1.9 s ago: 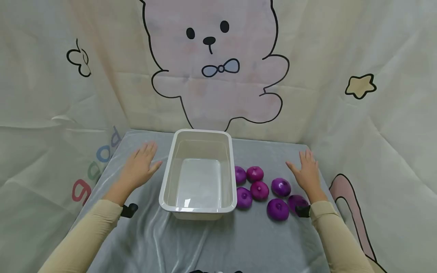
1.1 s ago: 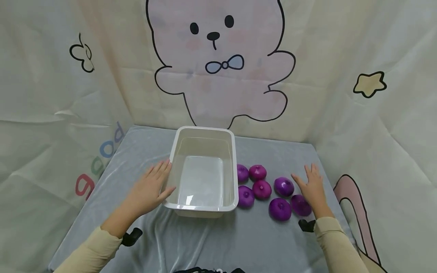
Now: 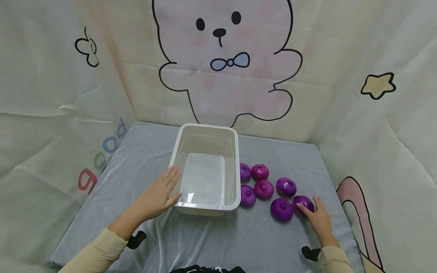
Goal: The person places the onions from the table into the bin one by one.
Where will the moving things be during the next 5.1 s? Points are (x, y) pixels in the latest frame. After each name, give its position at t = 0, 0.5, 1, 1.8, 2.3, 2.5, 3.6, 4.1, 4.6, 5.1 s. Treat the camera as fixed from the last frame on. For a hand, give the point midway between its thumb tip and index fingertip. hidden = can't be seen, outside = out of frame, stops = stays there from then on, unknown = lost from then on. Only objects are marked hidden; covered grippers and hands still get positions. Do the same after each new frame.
purple onion: (302, 206) (302, 205) (306, 191) (250, 141) (210, 128) (201, 135) (193, 158) (198, 158) stops
right hand: (311, 201) (308, 203) (311, 190) (252, 138) (212, 126) (204, 133) (194, 158) (202, 140) (260, 144) (293, 165)

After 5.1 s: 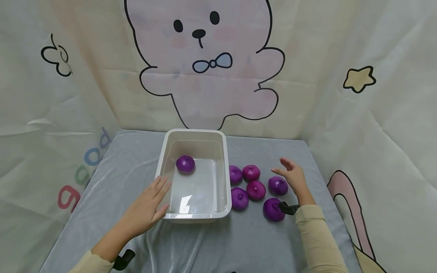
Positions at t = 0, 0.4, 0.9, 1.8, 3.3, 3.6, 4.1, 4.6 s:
purple onion: (278, 186) (278, 186) (277, 185) (236, 136) (200, 160) stops
right hand: (281, 164) (287, 177) (283, 182) (242, 131) (201, 159) (201, 153) (221, 129) (257, 153)

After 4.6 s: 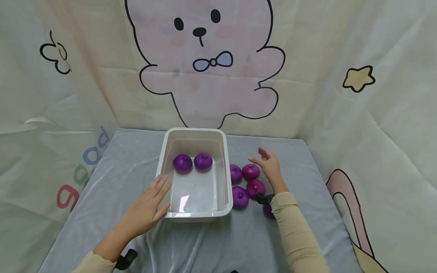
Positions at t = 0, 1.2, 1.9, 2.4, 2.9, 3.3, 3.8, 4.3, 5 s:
magenta onion: (251, 172) (251, 165) (214, 129) (188, 138) (186, 149) (190, 151) stops
right hand: (258, 152) (255, 161) (219, 126) (191, 135) (188, 147) (192, 148) (196, 139) (228, 134) (264, 168)

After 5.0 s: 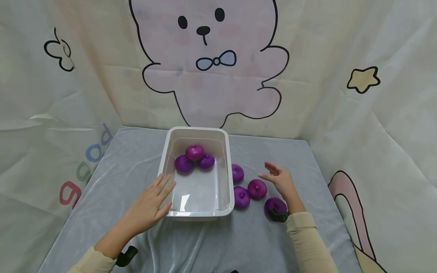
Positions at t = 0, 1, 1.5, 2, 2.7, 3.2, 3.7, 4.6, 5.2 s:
magenta onion: (257, 190) (255, 189) (255, 171) (217, 138) (179, 162) (181, 178) (181, 180) stops
right hand: (266, 168) (260, 187) (260, 168) (223, 137) (181, 159) (182, 176) (183, 175) (244, 158) (242, 171)

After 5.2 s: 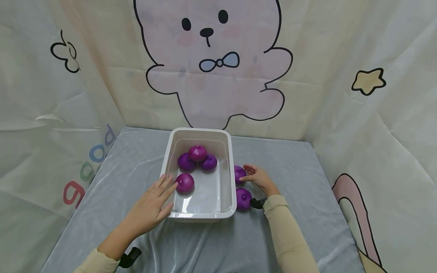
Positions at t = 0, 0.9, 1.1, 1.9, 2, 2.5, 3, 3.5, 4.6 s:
purple onion: (239, 175) (244, 149) (234, 137) (182, 161) (182, 161) (182, 164) stops
purple onion: (242, 199) (242, 199) (242, 199) (242, 199) (242, 199) (242, 199) (242, 199) (242, 199) (250, 166)
right hand: (245, 173) (251, 150) (242, 137) (186, 159) (186, 161) (187, 160) (232, 147) (248, 180) (255, 166)

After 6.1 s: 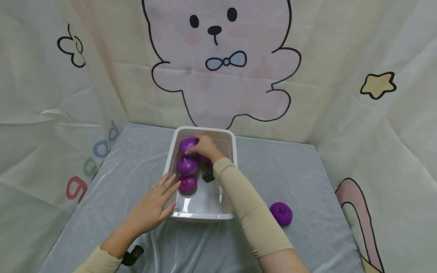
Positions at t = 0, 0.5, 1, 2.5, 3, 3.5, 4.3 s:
purple onion: (281, 214) (281, 214) hidden (283, 209) (264, 163) (219, 145) (218, 150)
right hand: (192, 145) (203, 139) (250, 156) (286, 206) (267, 159) (221, 139) (219, 144)

